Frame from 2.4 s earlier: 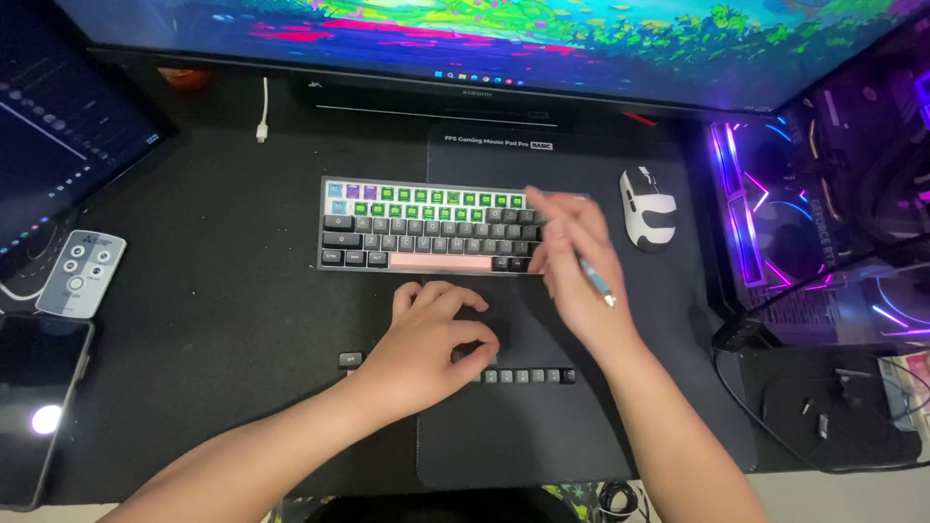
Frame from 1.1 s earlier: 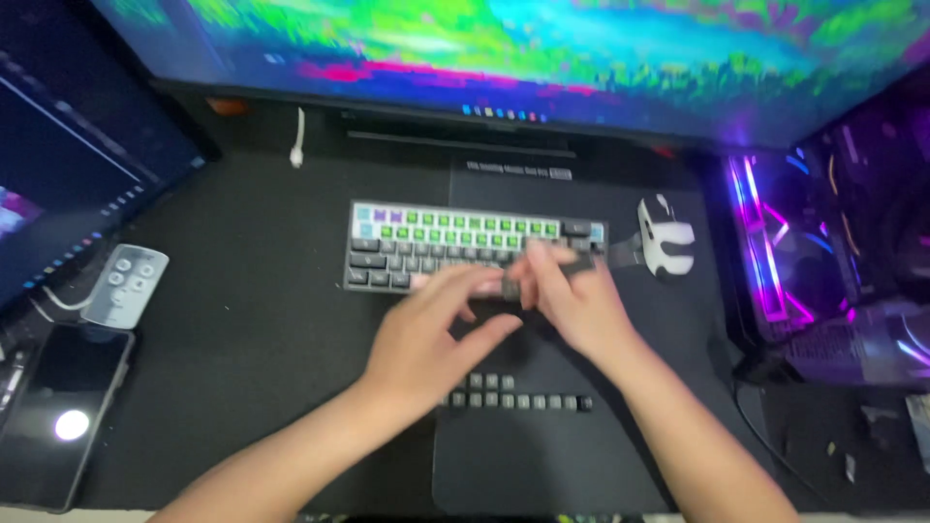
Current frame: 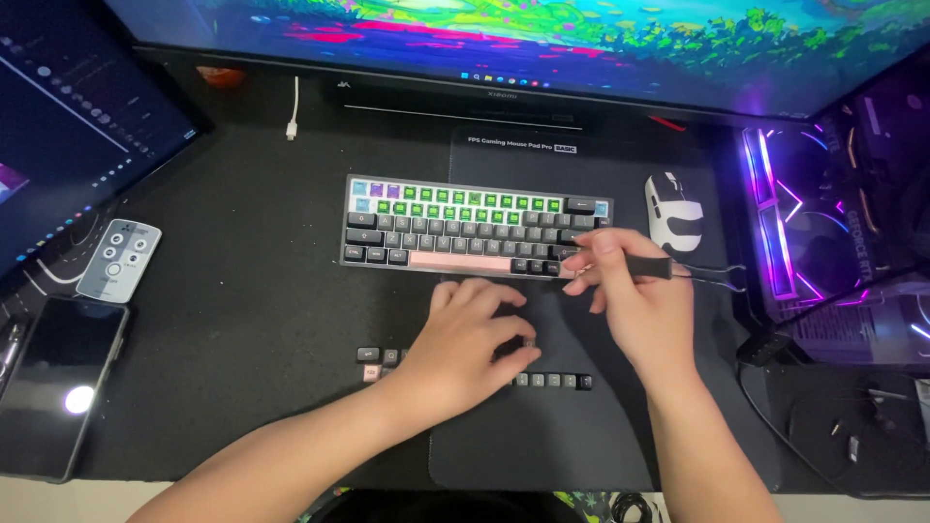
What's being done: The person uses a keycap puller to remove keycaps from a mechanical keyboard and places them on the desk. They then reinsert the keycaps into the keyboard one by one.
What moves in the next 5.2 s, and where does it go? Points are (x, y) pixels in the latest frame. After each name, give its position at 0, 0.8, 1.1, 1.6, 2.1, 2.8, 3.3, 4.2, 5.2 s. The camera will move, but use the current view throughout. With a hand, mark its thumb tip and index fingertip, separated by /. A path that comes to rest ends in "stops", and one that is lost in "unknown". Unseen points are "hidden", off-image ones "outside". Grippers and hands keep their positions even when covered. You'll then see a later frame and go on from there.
wire keycap puller: (647, 267) (628, 270) (647, 260) (594, 235) (554, 192) (575, 300) (579, 285) (628, 265) (621, 245)
gray P keycap: hidden hidden hidden hidden hidden (510, 300) (518, 303) hidden (536, 364)
left hand: (529, 350)/(525, 340) (521, 355)/(522, 354) (519, 353)/(521, 352) (507, 329)/(509, 313) (502, 323)/(505, 307) (513, 317)/(515, 280) (515, 316)/(513, 292) (541, 353)/(535, 350) (516, 334)/(517, 328)
right hand: (601, 231)/(577, 245) (588, 231)/(557, 247) (629, 216)/(577, 221) (551, 221)/(546, 220) (531, 186)/(539, 219) (526, 283)/(513, 298) (534, 276)/(525, 289) (580, 245)/(571, 264) (583, 228)/(574, 228)

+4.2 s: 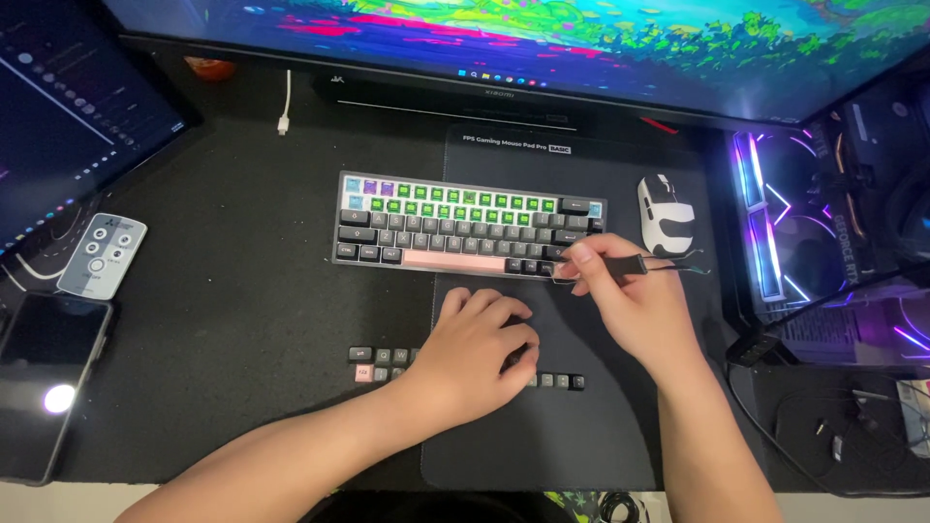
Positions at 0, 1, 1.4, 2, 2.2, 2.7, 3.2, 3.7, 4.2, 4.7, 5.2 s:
wire keycap puller: (623, 266) (616, 246) (573, 222) (581, 264) (581, 306) (580, 298) (588, 285) (650, 256) (651, 246) (642, 251) (637, 252)
gray left-bracket keycap: (539, 219) (539, 219) (530, 247) (518, 283) (516, 305) (517, 303) (528, 300) (535, 313) (542, 355) (547, 363) (547, 363)
left hand: (536, 352)/(529, 349) (512, 334)/(512, 327) (503, 327)/(500, 316) (504, 311)/(506, 273) (516, 316)/(522, 278) (513, 317)/(519, 294) (516, 310)/(523, 293) (529, 320)/(529, 306) (547, 344)/(528, 357) (538, 416)/(539, 352) (540, 407)/(549, 342)
right hand: (577, 245)/(567, 264) (580, 228)/(570, 228) (541, 211)/(544, 221) (545, 250)/(538, 291) (539, 286)/(521, 298) (541, 283)/(529, 283) (540, 281)/(533, 275) (601, 233)/(586, 242) (602, 222)/(592, 229) (595, 229)/(583, 240) (589, 235)/(579, 250)

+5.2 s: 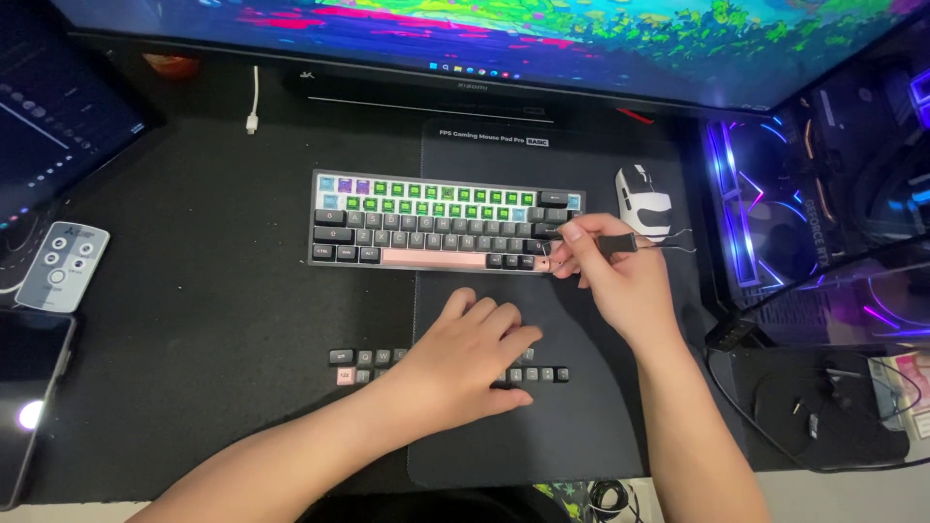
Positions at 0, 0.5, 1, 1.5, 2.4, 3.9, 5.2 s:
wire keycap puller: (616, 243) (610, 246) (612, 249) (628, 245) (580, 213) (624, 259) (655, 235)
gray right-bracket keycap: (536, 214) (536, 214) (536, 214) (536, 214) hidden (546, 251) hidden
left hand: (527, 401)/(533, 335) (531, 407)/(520, 354) (527, 405)/(544, 349) (539, 408)/(524, 354) (537, 395)/(549, 344) (552, 281)/(542, 270) (576, 353)/(550, 368)
right hand: (568, 227)/(559, 242) (568, 231)/(557, 242) (567, 232)/(557, 246) (606, 215)/(566, 233) (550, 200)/(548, 210) (570, 241)/(556, 254) (654, 200)/(596, 197)

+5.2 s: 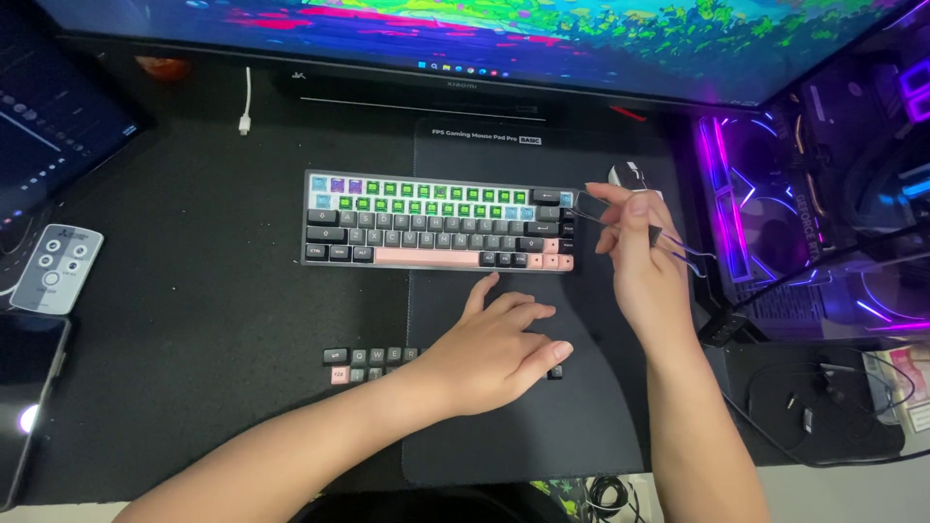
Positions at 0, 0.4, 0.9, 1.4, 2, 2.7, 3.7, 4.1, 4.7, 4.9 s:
wire keycap puller: (645, 232) (622, 231) (598, 210) (609, 189) (632, 231) (641, 215) (634, 218) (648, 216) (603, 207) (599, 205)
dark backslash keycap: (548, 214) (548, 214) (548, 214) (557, 209) (558, 297) (556, 339) (549, 342) (546, 345) (555, 357) (560, 362)
left hand: (568, 350)/(544, 366) (572, 371)/(555, 344) (569, 402)/(564, 333) (532, 292)/(533, 245) (552, 309)/(551, 294) (557, 337)/(548, 342) (561, 349)/(558, 347) (560, 352)/(555, 356) (561, 353)/(554, 362) (564, 338)/(563, 341)
right hand: (643, 197)/(587, 195) (594, 200)/(572, 213) (575, 189)/(562, 211) (586, 171)/(570, 206) (595, 209)/(585, 236) (610, 198)/(598, 227) (599, 202)/(595, 221) (610, 194)/(606, 208) (573, 194)/(577, 210) (568, 193)/(577, 213)

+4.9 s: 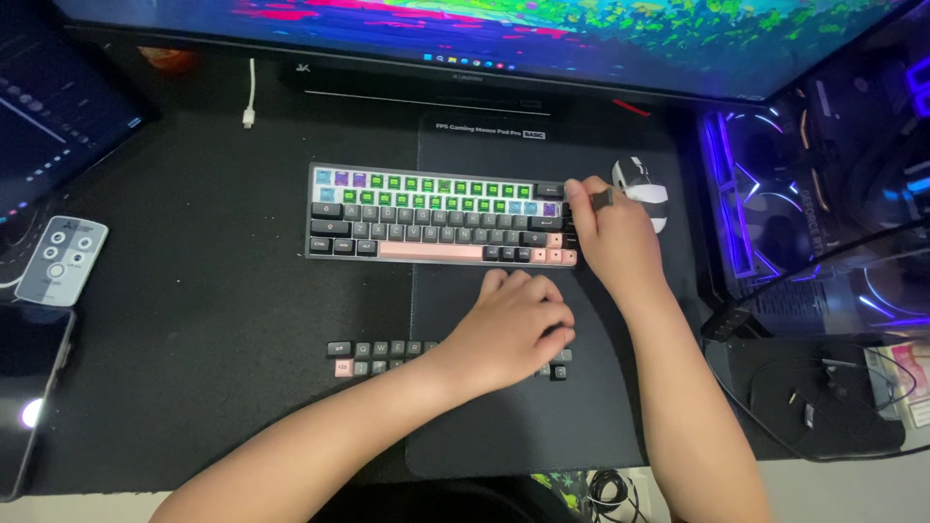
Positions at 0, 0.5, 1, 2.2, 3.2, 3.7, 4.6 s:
wire keycap puller: (602, 199) (590, 200) (633, 180) (664, 207) (657, 210) (668, 202) (506, 231)
small black keycap: hidden hidden (580, 207) (586, 353) (583, 355) (581, 357) (571, 349)
left hand: (566, 331)/(566, 335) (557, 278)/(561, 257) (546, 274)/(551, 250) (586, 360)/(575, 346) (593, 391)/(588, 355) (593, 389)/(596, 346) (283, 205)/(290, 176)
right hand: (571, 187)/(579, 207) (562, 192)/(574, 203) (602, 173)/(582, 204) (626, 206)/(612, 233) (616, 203)/(613, 239) (627, 198)/(626, 213) (462, 224)/(457, 225)

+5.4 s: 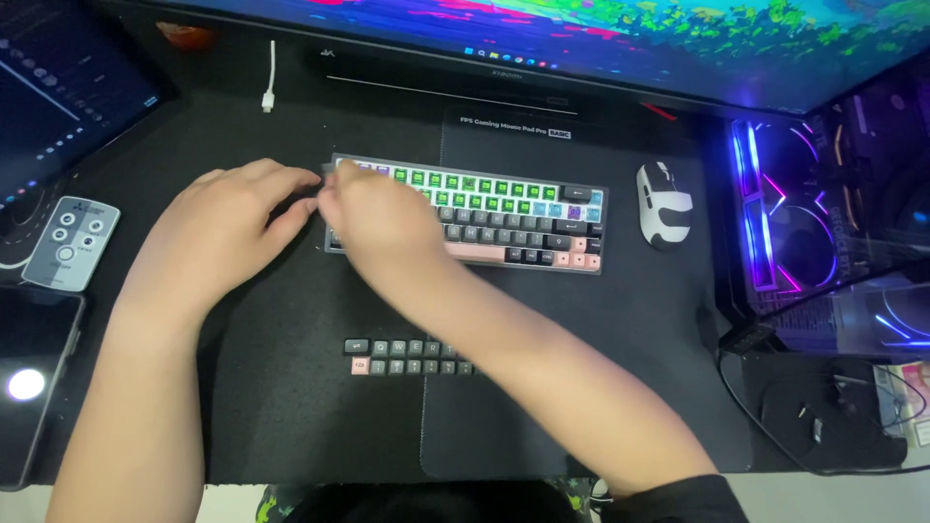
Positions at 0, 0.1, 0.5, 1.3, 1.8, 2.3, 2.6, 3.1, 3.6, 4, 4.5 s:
wire keycap puller: (328, 173) (316, 184) (317, 189) (475, 218) (579, 251) (560, 263) (553, 263) (538, 261) (425, 205) (366, 185) (426, 188)
left hand: (307, 207)/(316, 183) (304, 207)/(315, 190) (336, 230)/(321, 209) (336, 317)/(338, 310) (350, 310)/(357, 301) (355, 317)/(351, 318) (359, 319)/(352, 319) (360, 317)/(350, 322) (311, 191)/(313, 186) (325, 208)/(331, 193) (374, 235)/(385, 197)
right hand: (329, 193)/(344, 198) (312, 196)/(337, 190) (328, 199)/(340, 193) (430, 211)/(428, 227) (547, 234)/(527, 249) (526, 248)/(514, 265) (515, 249)/(504, 261) (502, 262)/(502, 243) (392, 200)/(385, 218) (358, 188)/(371, 200) (378, 184)/(398, 226)

